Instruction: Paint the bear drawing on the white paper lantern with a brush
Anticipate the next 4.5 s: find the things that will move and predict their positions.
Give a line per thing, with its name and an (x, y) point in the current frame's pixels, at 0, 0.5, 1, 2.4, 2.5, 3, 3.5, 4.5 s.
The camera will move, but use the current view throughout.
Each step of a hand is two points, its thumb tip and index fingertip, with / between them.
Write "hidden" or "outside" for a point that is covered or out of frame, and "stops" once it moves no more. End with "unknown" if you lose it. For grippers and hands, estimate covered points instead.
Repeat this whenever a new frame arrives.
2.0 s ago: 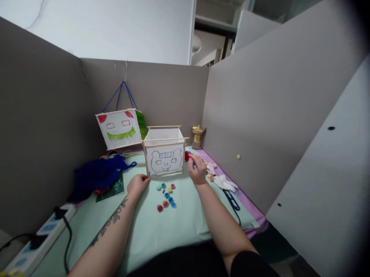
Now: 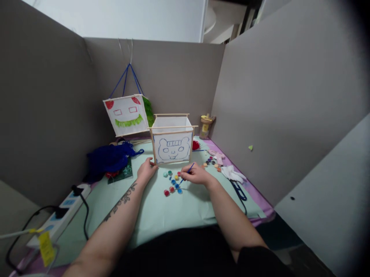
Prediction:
thin blue paintbrush: (187, 174) (186, 174) (190, 170) (204, 148) (204, 149) (204, 147) (205, 151) (199, 156)
right hand: (182, 175)/(183, 180) (182, 176)/(182, 181) (185, 169)/(186, 175) (201, 145)/(198, 140) (202, 146)/(198, 141) (201, 145)/(198, 140) (202, 147)/(197, 143) (194, 155)/(191, 154)

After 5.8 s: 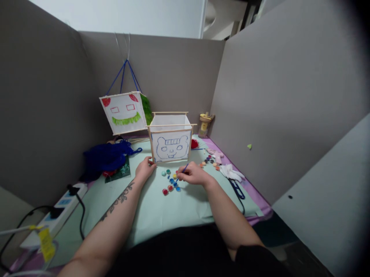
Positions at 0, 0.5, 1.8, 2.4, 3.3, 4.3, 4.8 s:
thin blue paintbrush: (182, 173) (183, 173) (183, 173) (181, 173) (206, 152) (203, 148) (203, 148)
right hand: (178, 175)/(178, 180) (178, 176)/(179, 179) (178, 176)/(179, 180) (177, 178)/(179, 182) (203, 148)/(199, 144) (200, 145)/(196, 140) (201, 146)/(196, 142)

